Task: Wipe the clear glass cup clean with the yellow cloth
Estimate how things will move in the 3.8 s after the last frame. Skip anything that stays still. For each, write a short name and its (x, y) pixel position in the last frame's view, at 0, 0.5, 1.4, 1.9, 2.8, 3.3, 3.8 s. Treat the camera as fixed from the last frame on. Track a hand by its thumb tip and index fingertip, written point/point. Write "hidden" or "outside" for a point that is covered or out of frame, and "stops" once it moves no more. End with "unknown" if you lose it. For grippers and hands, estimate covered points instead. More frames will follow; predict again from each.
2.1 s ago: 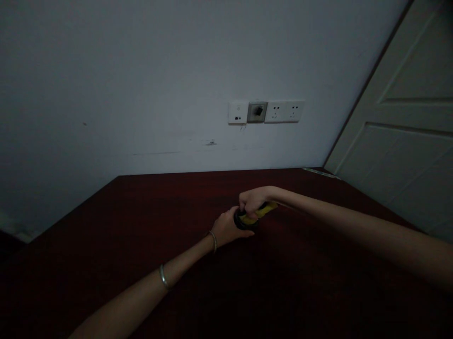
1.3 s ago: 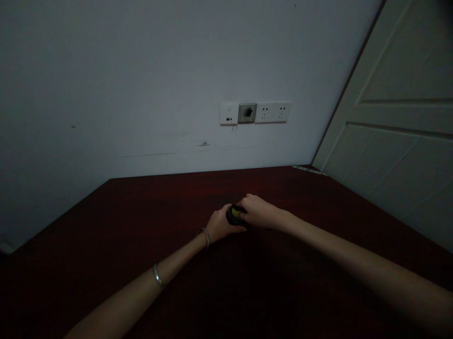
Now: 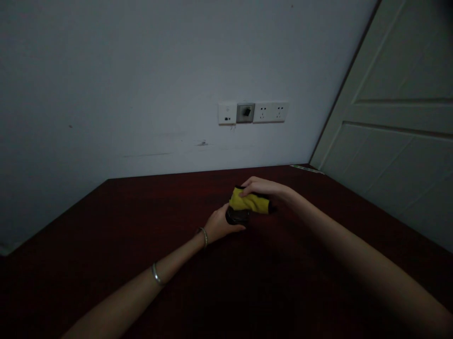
yellow cloth with black backing: (249, 202) (246, 195) (224, 192) (238, 210) (235, 205) (233, 202) (227, 206)
shallow clear glass cup: (237, 216) (239, 216) (239, 216) (245, 218) stops
left hand: (244, 229)/(235, 206) (244, 233)/(228, 196) (225, 193)/(224, 183) (231, 212)/(242, 206) unknown
right hand: (239, 197)/(238, 199) (248, 186)/(240, 182) (241, 191)/(236, 180) (241, 235)/(243, 199) (238, 232)/(243, 201) (239, 231)/(241, 203) (242, 233)/(238, 203)

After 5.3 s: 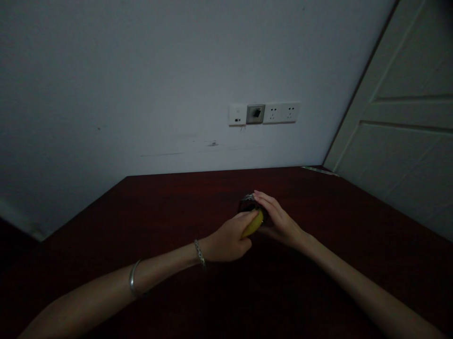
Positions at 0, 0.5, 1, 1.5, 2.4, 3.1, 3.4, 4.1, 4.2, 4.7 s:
yellow cloth with black backing: (253, 223) (259, 213) (257, 207) (255, 210) (243, 206) (244, 206) (247, 213) (238, 195) stops
shallow clear glass cup: (252, 207) (258, 202) (259, 200) (261, 208) (255, 207) (241, 189) (243, 184) (252, 190) (250, 191) (254, 190)
left hand: (247, 239)/(264, 217) (257, 237)/(267, 209) (246, 224)/(267, 204) (245, 223)/(262, 213) (248, 224)/(254, 220) (237, 224)/(253, 200) (245, 233)/(262, 199) (250, 212)/(257, 204) stops
right hand: (257, 224)/(257, 198) (255, 218)/(259, 192) (249, 218)/(257, 182) (250, 227)/(250, 193) (243, 181)/(233, 200) (246, 176)/(234, 181) (256, 177)/(239, 175) (254, 168)/(226, 176) (250, 168)/(226, 182) (251, 179)/(234, 182)

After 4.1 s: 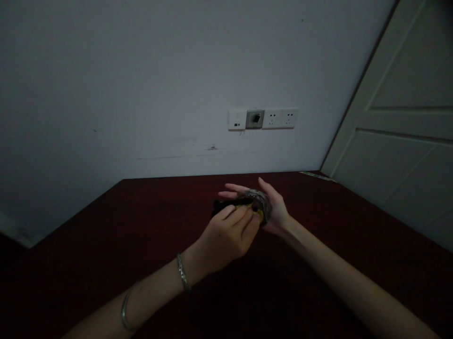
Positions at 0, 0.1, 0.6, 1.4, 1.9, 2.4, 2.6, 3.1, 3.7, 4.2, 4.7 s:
yellow cloth with black backing: (241, 208) (239, 208) (240, 205) (240, 222) (240, 212) (235, 208) (228, 206) (228, 206) (238, 208) (249, 214) (235, 205)
shallow clear glass cup: (257, 205) (254, 206) (259, 206) (239, 205) (244, 205) (242, 206) (243, 208) (244, 206) (247, 207) (250, 203) (248, 206)
left hand: (253, 226)/(260, 218) (253, 229)/(259, 218) (254, 228)/(261, 219) (248, 226)/(245, 211) (239, 225)/(252, 212) (240, 219)/(245, 212) (240, 219)/(246, 212) (237, 218)/(243, 210) (245, 224)/(251, 214) (252, 225)/(261, 211) (244, 223)/(254, 215)
right hand: (257, 179)/(228, 187) (253, 179)/(228, 193) (255, 193)/(236, 194) (244, 197)/(228, 194) (247, 190)/(234, 195) (245, 195)/(235, 195) (242, 195)/(237, 194) (241, 196)/(235, 195) (246, 193)/(243, 193) (256, 190)/(238, 183) (252, 183)/(232, 190)

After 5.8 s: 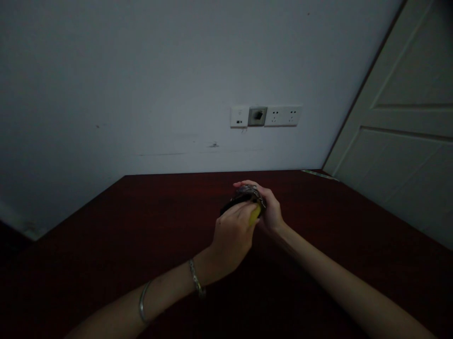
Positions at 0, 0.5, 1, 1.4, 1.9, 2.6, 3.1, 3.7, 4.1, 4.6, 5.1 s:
yellow cloth with black backing: (250, 213) (236, 205) (231, 207) (234, 204) (239, 207) (234, 205) (255, 232) (239, 210) (222, 200) (212, 210) (212, 210)
shallow clear glass cup: (251, 199) (250, 201) (248, 207) (247, 202) (253, 201) (247, 204) (252, 206) (258, 197) (257, 196) (250, 201) (245, 211)
left hand: (257, 216)/(261, 207) (254, 221)/(259, 210) (247, 224)/(249, 220) (242, 224)/(256, 211) (255, 223)/(265, 214) (241, 226)/(257, 220) (263, 223)/(263, 217) (244, 201)/(239, 193) (221, 205)/(225, 200) (245, 229)/(238, 189) (251, 228)/(246, 199)
right hand: (258, 187)/(244, 184) (258, 181)/(235, 183) (245, 188)/(234, 198) (250, 190)/(243, 188) (260, 192)/(239, 182) (245, 186)/(237, 195) (263, 193)/(247, 195) (263, 187)/(255, 184) (264, 187)/(252, 186) (255, 192)/(244, 193) (247, 197)/(241, 201)

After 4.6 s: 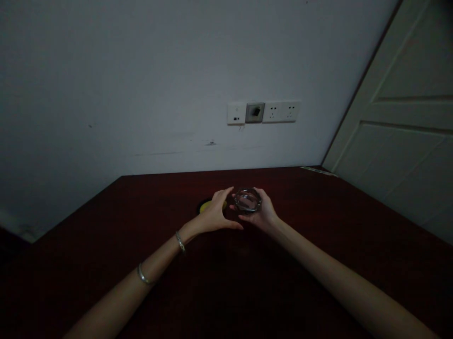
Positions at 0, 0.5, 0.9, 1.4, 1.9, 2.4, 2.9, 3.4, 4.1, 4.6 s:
yellow cloth with black backing: (206, 206) (206, 206) (206, 206) (206, 206) (206, 206) (206, 206) (208, 207) (208, 208) (206, 191) (226, 191)
shallow clear glass cup: (247, 200) (242, 210) (241, 210) (241, 216) (240, 217) (238, 220) stops
left hand: (242, 229)/(234, 188) (248, 227)/(243, 198) (247, 228)/(241, 196) (242, 237)/(239, 205) (240, 238)/(236, 208) (237, 242)/(233, 205) (215, 221)/(208, 196) (210, 213)/(212, 204) (206, 193)/(211, 188) (229, 194)/(231, 185)
right hand: (253, 190)/(241, 191) (244, 195)/(238, 199) (241, 195)/(233, 199) (258, 226)/(240, 204) (246, 237)/(236, 211) (243, 238)/(233, 212) (243, 237)/(234, 210) (243, 237)/(234, 211) (243, 238)/(233, 209) (241, 201)/(235, 181)

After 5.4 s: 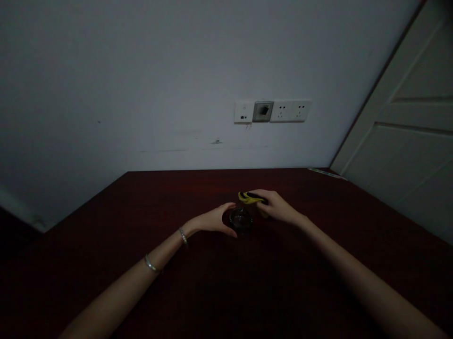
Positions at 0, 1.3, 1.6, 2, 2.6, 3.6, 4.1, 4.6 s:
yellow cloth with black backing: (253, 199) (257, 203) (241, 205) (248, 207) (245, 206) (249, 205) (263, 210) (266, 202)
left hand: (236, 238)/(238, 204) (239, 236)/(244, 210) (240, 235)/(241, 214) (241, 236)/(244, 213) (241, 236)/(243, 213) (242, 234)/(243, 211) (242, 234)/(242, 208) (242, 233)/(242, 207)
right hand: (257, 204)/(245, 195) (265, 203)/(246, 201) (248, 209)/(232, 205) (258, 208)/(243, 208) (249, 211)/(237, 209) (257, 208)/(236, 203) (268, 214)/(245, 211) (271, 207)/(250, 201)

